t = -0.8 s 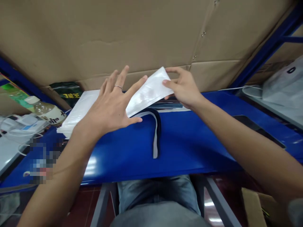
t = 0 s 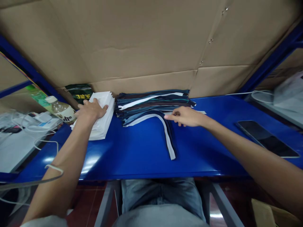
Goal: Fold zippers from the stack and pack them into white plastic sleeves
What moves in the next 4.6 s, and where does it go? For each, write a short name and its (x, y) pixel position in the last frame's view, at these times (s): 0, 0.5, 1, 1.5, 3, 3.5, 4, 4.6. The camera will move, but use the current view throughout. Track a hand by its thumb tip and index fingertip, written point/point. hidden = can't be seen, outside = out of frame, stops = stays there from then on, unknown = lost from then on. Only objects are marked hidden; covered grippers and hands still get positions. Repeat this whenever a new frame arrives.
white plastic sleeve: (112, 105) (92, 109) stops
bunch of zippers: (162, 119) (150, 122) (154, 112) (153, 114) hidden hidden hidden hidden
right hand: (164, 115)/(172, 120) (167, 121)/(161, 122) (174, 111)/(171, 112) (173, 114)/(169, 114) (165, 142)/(155, 122) stops

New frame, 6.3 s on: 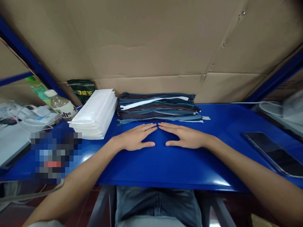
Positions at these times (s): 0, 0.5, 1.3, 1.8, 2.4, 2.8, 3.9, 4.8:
light blue zipper: hidden hidden hidden hidden (161, 117) (162, 115) (184, 120) (186, 124)
left hand: (155, 146)/(159, 128) (155, 146)/(159, 128) (155, 146)/(158, 128) (132, 120)/(132, 119) (119, 123)/(122, 123) (124, 126)/(126, 126) (159, 130)/(156, 135) (158, 132)/(153, 138)

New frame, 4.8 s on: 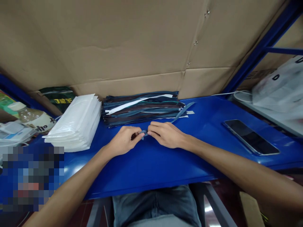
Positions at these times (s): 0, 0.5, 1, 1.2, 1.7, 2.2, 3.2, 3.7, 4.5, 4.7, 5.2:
light blue zipper: (171, 122) (150, 119) (153, 119) (156, 121) (128, 123) (137, 126) (153, 128) (152, 129) (153, 129) stops
left hand: (145, 134)/(141, 141) (123, 128)/(120, 131) (121, 128)/(116, 128) (136, 128)/(130, 128) (158, 132)/(154, 134) (147, 132)/(146, 134) (108, 127)/(105, 126) (106, 123)/(106, 121) (125, 114)/(125, 115) (151, 124)/(150, 125) (153, 129)/(154, 129)
right hand: (149, 133)/(150, 136) (177, 113)/(176, 115) unknown

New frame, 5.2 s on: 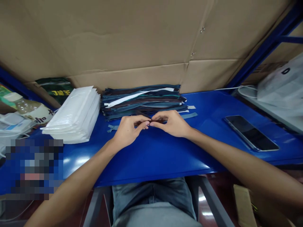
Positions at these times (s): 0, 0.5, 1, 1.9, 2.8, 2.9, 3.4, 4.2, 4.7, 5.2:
dark brown zipper: (148, 117) (147, 116) (146, 115) (155, 100) (125, 118) (126, 118) (152, 112) (152, 122) stops
left hand: (151, 123)/(152, 123) (151, 125)/(152, 126) (152, 125)/(153, 126) (116, 107)/(116, 107) (150, 125)/(150, 125) (148, 124)/(149, 125) (116, 118)/(115, 121) (108, 121)/(104, 123) (104, 115)/(104, 116) (143, 113)/(142, 115)
right hand: (150, 125)/(150, 123) (152, 125)/(151, 128) (155, 125)/(156, 127) (197, 98)/(197, 99) (155, 125)/(153, 121) (154, 125)/(152, 121) (184, 108)/(183, 104) (190, 111)/(195, 109) (188, 104)/(192, 104) (155, 120)/(154, 122)

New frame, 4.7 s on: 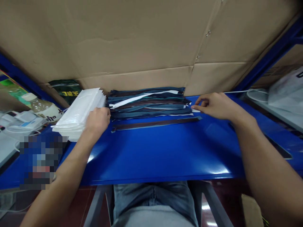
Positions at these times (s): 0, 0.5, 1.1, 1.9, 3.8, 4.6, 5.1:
dark teal zipper: (151, 113) (155, 113) (154, 120) (155, 106) (155, 124) stops
navy zipper: hidden hidden hidden hidden hidden (150, 112) (151, 120)
left hand: (109, 115)/(109, 116) (146, 114)/(145, 116) (155, 123)/(153, 125) (115, 108)/(116, 108) (119, 128)/(112, 132) (113, 112)/(114, 112) (151, 124)/(150, 124)
right hand: (193, 107)/(196, 107) (158, 122)/(157, 123) (155, 124)/(158, 128) (194, 103)/(196, 105) (199, 116)/(200, 112) (187, 108)/(191, 107) (154, 129)/(152, 126)

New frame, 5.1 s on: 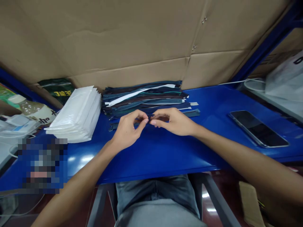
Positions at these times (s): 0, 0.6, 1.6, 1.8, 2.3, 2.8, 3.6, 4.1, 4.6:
navy zipper: (148, 117) (149, 115) (154, 102) (151, 109) (129, 116) (152, 112) (154, 119) stops
left hand: (148, 120)/(148, 121) (152, 122)/(150, 122) (111, 107)/(111, 107) (117, 108)/(111, 103) (151, 123)/(149, 125) (118, 118)/(115, 122) (111, 116)/(109, 116) (109, 117)/(109, 117) (113, 117)/(111, 118)
right hand: (151, 125)/(150, 123) (148, 125)/(152, 126) (199, 94)/(199, 96) (188, 98)/(190, 101) (154, 122)/(156, 119) (185, 107)/(184, 102) (194, 100)/(202, 101) (191, 102)/(198, 103) (186, 103)/(195, 105)

